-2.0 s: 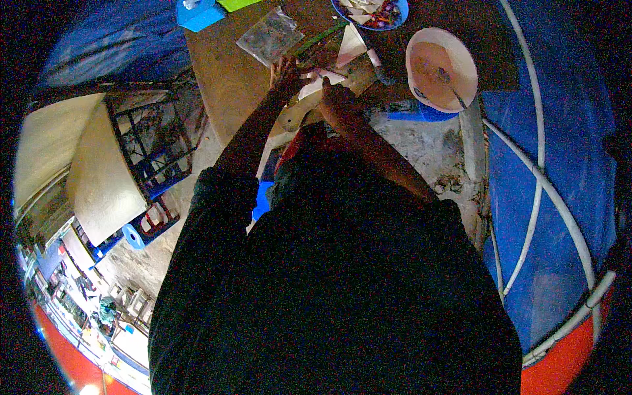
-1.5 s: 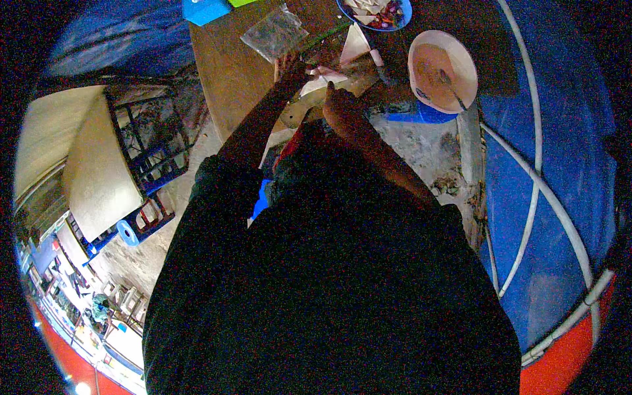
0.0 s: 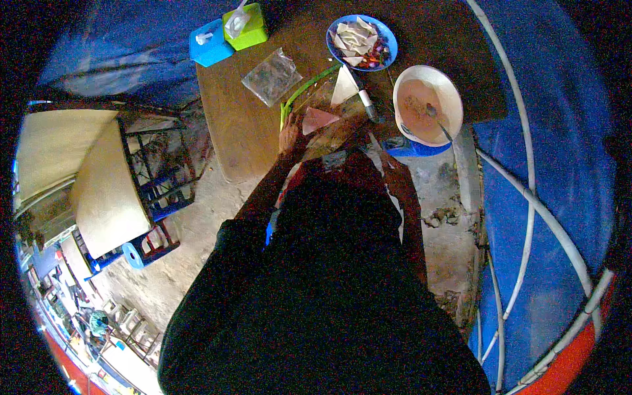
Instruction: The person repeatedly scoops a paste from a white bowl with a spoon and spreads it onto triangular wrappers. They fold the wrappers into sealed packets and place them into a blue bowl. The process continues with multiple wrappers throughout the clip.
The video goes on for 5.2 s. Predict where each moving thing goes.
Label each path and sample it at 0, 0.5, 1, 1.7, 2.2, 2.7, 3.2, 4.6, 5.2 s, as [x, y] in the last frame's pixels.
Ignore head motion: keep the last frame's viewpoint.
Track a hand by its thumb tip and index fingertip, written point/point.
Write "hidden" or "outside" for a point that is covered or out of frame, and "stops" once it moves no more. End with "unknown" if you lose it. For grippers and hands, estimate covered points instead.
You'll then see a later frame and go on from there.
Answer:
knife with pale green handle: [376, 144] [418, 131] [428, 116] [417, 114] [424, 113] [414, 114] [402, 118] [436, 116] [467, 90]
white triangular tofu-like wrapper: [317, 118] [312, 119] [338, 100] [382, 92] [382, 86] [377, 86] [376, 87] [410, 101] [439, 99]
left hand: [317, 130]/[302, 110] [293, 124]/[290, 123] [331, 104]/[333, 96] [385, 96]/[382, 76] [381, 91]/[374, 75] [375, 92]/[369, 84] [379, 92]/[369, 84] [413, 96]/[411, 96] [433, 105]/[427, 85]
right hand: [378, 165]/[379, 149] [422, 145]/[420, 134] [432, 125]/[429, 117] [420, 120]/[416, 114] [435, 122]/[426, 116] [422, 122]/[421, 107] [407, 117]/[400, 113] [443, 125]/[438, 111] [457, 110]/[456, 100]

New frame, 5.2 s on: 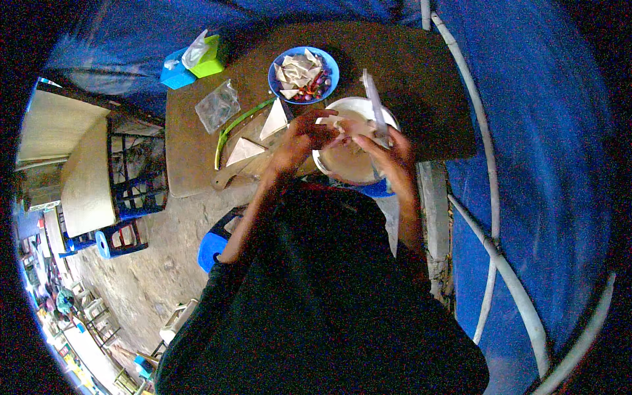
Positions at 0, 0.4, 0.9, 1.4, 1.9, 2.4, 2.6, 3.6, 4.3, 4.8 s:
knife with pale green handle: [378, 117] [371, 119] [350, 119] [356, 119] [365, 125] [362, 118] [361, 122] [364, 131] [372, 135] [374, 135]
white triangular tofu-like wrapper: [341, 129] [339, 136] [334, 148] [341, 138] [341, 136] [339, 122] [338, 135] [337, 145] [331, 151] [330, 144]
left hand: [329, 135]/[332, 114] [324, 140]/[335, 115] [334, 151]/[340, 123] [332, 137]/[338, 128] [326, 137]/[332, 130] [330, 131]/[335, 121] [322, 127]/[330, 125] [328, 130]/[334, 132] [315, 138]/[322, 142] [311, 131]/[322, 130]
right hand: [361, 141]/[366, 129] [351, 136]/[352, 135] [348, 148]/[346, 144] [346, 140]/[345, 140] [349, 145]/[353, 149] [344, 134]/[343, 132] [341, 143]/[346, 138] [351, 149]/[351, 150] [348, 161]/[348, 151] [350, 155]/[348, 151]

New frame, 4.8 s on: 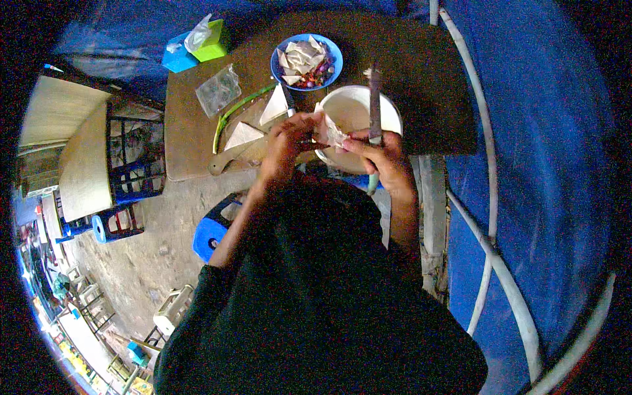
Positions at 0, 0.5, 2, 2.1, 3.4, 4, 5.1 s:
knife with pale green handle: [375, 124] [386, 123] [334, 121] [334, 123] [364, 124] [347, 112] [367, 146]
white triangular tofu-like wrapper: [330, 131] [328, 128] [323, 118] [324, 119] [333, 134] [320, 121] hidden
left hand: [312, 117]/[323, 116] [308, 121]/[318, 116] [313, 116]/[334, 115] [314, 116]/[334, 115] [321, 143]/[324, 141] [278, 137]/[276, 129] [238, 140]/[235, 142]
right hand: [350, 143]/[348, 139] [361, 143]/[356, 130] [332, 134]/[335, 123] [331, 135]/[334, 124] [337, 134]/[337, 132] [321, 121]/[324, 118] [361, 156]/[362, 158]

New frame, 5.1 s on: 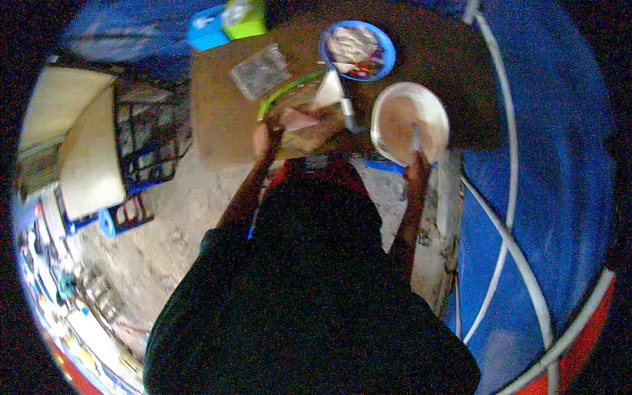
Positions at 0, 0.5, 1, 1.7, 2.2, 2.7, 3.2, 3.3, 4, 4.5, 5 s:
knife with pale green handle: [417, 141] [414, 137] [405, 136] [408, 137] [392, 138] [407, 133] [406, 136] [411, 137] [392, 137] [406, 135] [403, 138]
white triangular tofu-like wrapper: [296, 118] [316, 110] [373, 115] [364, 104] [363, 115] [367, 109] [380, 120] [376, 111] [357, 117] [359, 113] [380, 124]
left hand: [279, 125]/[274, 127] [307, 107]/[315, 101] [369, 124]/[367, 102] [363, 112]/[363, 106] [360, 115]/[362, 111] [360, 112]/[360, 107] [382, 122]/[383, 116] [376, 117]/[377, 108] [357, 115]/[358, 110] [354, 113]/[355, 103] [373, 127]/[376, 116]
right hand: [411, 150]/[410, 151] [415, 145]/[417, 141] [408, 144]/[407, 141] [412, 144]/[408, 138] [399, 143]/[399, 140] [417, 145]/[409, 136] [418, 147]/[412, 137] [420, 145]/[415, 137] [402, 140]/[401, 134] [414, 142]/[409, 132] [414, 149]/[407, 137]

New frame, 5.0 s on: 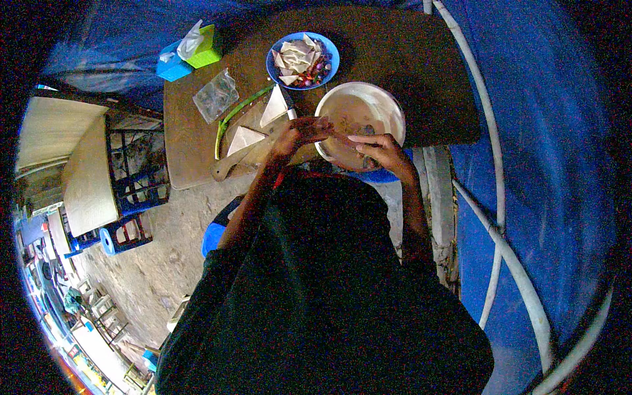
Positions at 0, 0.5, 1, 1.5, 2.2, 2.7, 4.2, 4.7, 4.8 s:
knife with pale green handle: [346, 139] [365, 116] [357, 116] [380, 131] [374, 125] [362, 124] [344, 109] [353, 109] [352, 106]
white triangular tofu-like wrapper: [321, 128] [329, 126] [333, 128] [317, 128] [308, 128] [308, 124] [329, 121] stops
left hand: [307, 132]/[321, 121] [312, 125]/[322, 107] [316, 127]/[328, 112] [307, 123]/[314, 118] [296, 121]/[306, 118] [298, 124]/[302, 116] [329, 134]/[327, 101] [320, 127]/[325, 115] [321, 126]/[329, 118]
right hand: [358, 148]/[351, 138] [352, 129]/[353, 123] [351, 120]/[348, 122] [378, 138]/[382, 131] [371, 128]/[375, 129] [366, 128]/[364, 127] [342, 126]/[343, 119] [341, 121]/[342, 112] [340, 120]/[341, 111]

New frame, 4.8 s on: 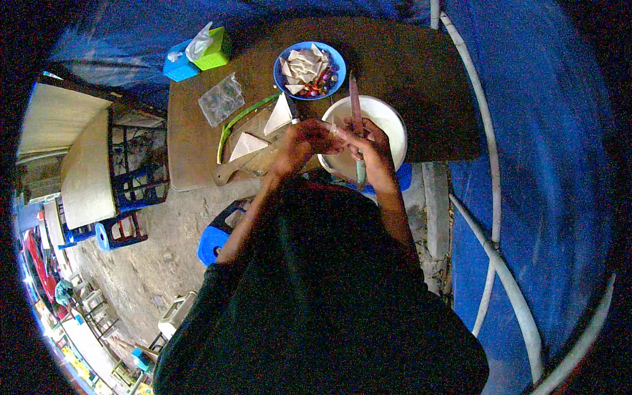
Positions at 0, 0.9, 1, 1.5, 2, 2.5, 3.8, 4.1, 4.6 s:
knife with pale green handle: [357, 120] [361, 148] [360, 149] [361, 151] [355, 157] [361, 150] [361, 127] [372, 121] [353, 120]
white triangular tofu-like wrapper: [336, 133] [309, 131] [309, 132] [307, 134] [294, 136] [324, 139] [343, 138] [348, 135] [326, 127]
left hand: [327, 138]/[334, 131] [293, 125]/[305, 124] [296, 131]/[304, 125] [294, 131]/[304, 127] [289, 138]/[293, 133] [316, 139]/[327, 133] [328, 139]/[338, 120] [318, 135]/[331, 132] [301, 134]/[318, 131]
right hand: [345, 134]/[346, 124] [366, 156]/[366, 160] [370, 150]/[365, 153] [371, 158]/[372, 152] [365, 158]/[364, 160] [373, 158]/[366, 147] [353, 134]/[349, 136] [357, 130]/[354, 136] [336, 133]/[340, 126]

